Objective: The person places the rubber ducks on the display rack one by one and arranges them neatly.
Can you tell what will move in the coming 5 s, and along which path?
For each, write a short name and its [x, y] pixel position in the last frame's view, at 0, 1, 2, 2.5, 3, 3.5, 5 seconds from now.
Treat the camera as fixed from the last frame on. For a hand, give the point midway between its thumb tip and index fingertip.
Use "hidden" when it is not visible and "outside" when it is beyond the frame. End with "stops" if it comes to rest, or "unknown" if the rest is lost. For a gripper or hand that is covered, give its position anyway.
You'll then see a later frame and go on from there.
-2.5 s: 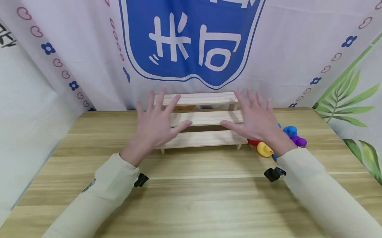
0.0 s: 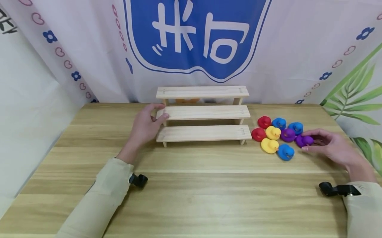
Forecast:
purple rubber duck: [304, 141] [300, 132] [270, 118] [252, 107] [237, 96] [215, 93] [178, 89]
right hand: [295, 139] [290, 132] [262, 117] [245, 106] [230, 94] [208, 92] [171, 88]

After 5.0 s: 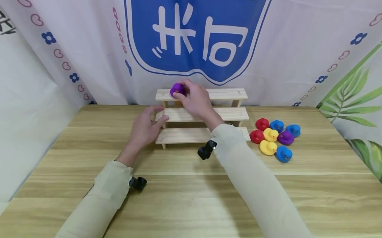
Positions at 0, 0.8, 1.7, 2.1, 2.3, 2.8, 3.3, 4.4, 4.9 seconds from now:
right hand: [170, 90] [174, 91] [208, 95] [226, 100] [234, 101] [255, 99] [281, 101] [284, 125] [285, 125]

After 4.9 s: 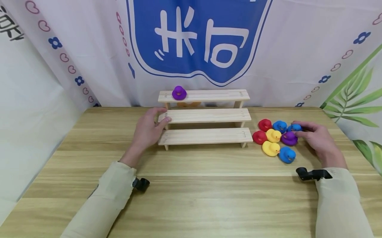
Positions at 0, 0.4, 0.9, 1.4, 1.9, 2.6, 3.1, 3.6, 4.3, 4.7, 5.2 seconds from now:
blue rubber duck: [294, 128] [295, 126] [295, 116] [281, 106] [264, 103] [242, 100] [220, 92] [210, 92] stops
right hand: [288, 125] [286, 123] [285, 113] [273, 103] [256, 102] [236, 97] [213, 90] [204, 90] [205, 90] [216, 92] [246, 97]

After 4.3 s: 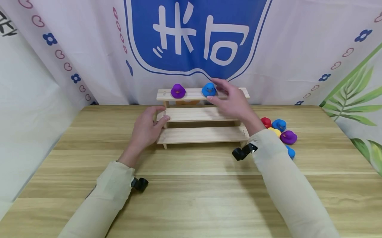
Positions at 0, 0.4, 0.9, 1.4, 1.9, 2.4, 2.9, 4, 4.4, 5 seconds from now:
blue rubber duck: [279, 125] [279, 125] [279, 125] [279, 125] [279, 125] [279, 125] [278, 124] [279, 119] [277, 112] [265, 104]
right hand: [204, 88] [216, 91] [245, 96] [266, 105] [274, 115] [275, 119] [271, 120] [271, 116] [269, 109] [257, 100]

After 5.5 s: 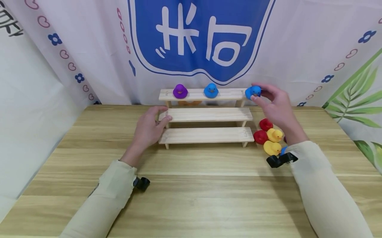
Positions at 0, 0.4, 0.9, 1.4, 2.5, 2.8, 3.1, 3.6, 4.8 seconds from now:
blue rubber duck: [253, 93] [242, 90] [236, 91] stops
right hand: [246, 89] [235, 87] [229, 88] [232, 89] [267, 103] [276, 113] [283, 119] [285, 131] [281, 132]

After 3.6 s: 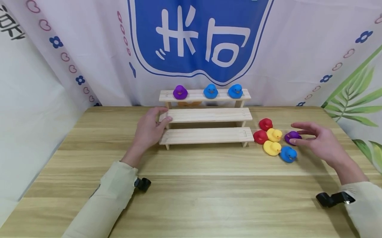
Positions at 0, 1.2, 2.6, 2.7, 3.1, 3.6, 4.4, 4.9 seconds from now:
purple rubber duck: [292, 138] [289, 134] [246, 112] [243, 111] [223, 112] [203, 115] [187, 114] [185, 114]
right hand: [284, 131] [281, 132] [240, 111] [236, 111] [217, 111] [197, 113] [181, 112] [178, 113]

